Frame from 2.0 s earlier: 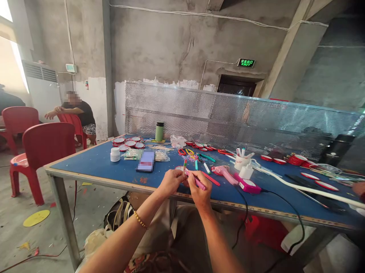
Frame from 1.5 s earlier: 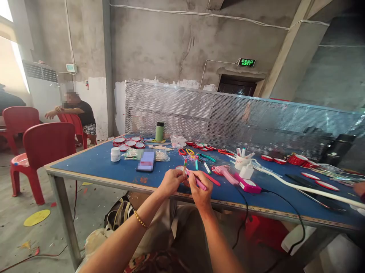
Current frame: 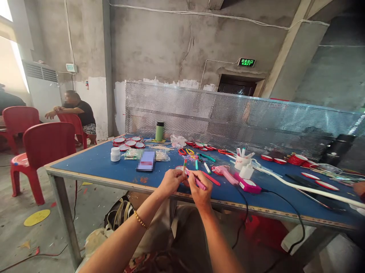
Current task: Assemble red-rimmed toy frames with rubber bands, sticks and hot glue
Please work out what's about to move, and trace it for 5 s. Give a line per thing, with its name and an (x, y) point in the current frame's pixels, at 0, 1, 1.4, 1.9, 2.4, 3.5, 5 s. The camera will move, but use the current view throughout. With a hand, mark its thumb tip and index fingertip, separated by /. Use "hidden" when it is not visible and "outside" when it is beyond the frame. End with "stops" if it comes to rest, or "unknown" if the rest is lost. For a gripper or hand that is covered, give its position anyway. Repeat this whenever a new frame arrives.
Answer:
pink marker: (196, 180) (196, 181) (199, 181) (196, 180) (195, 180) (197, 181) (204, 182)
right hand: (191, 174)/(188, 177) (191, 174)/(189, 177) (193, 174)/(190, 176) (191, 174)/(188, 177) (190, 174)/(187, 176) (191, 174)/(188, 177) (197, 171)/(194, 172)

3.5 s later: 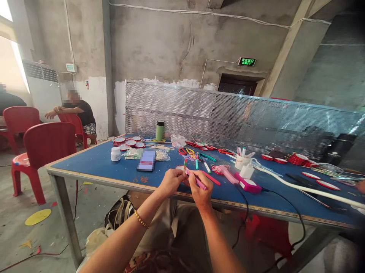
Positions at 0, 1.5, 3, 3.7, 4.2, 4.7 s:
pink marker: (197, 180) (204, 181) hidden hidden hidden hidden
right hand: (192, 174)/(189, 177) (197, 171)/(195, 171) (204, 162)/(205, 165) (202, 162)/(206, 164) (199, 160)/(200, 159) unknown

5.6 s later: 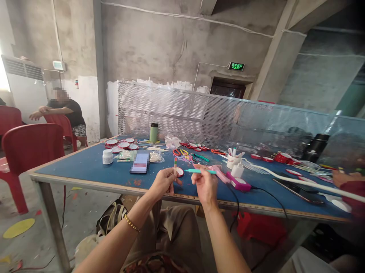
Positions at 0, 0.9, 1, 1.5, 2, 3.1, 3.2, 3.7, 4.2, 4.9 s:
mint green marker: (201, 171) (192, 176) (194, 176) (198, 171) (196, 171) (193, 175) stops
right hand: (200, 168)/(197, 168) (186, 169)/(184, 171) (187, 168)/(186, 170) (191, 164)/(189, 166) (190, 164)/(188, 166) (186, 168)/(185, 172) stops

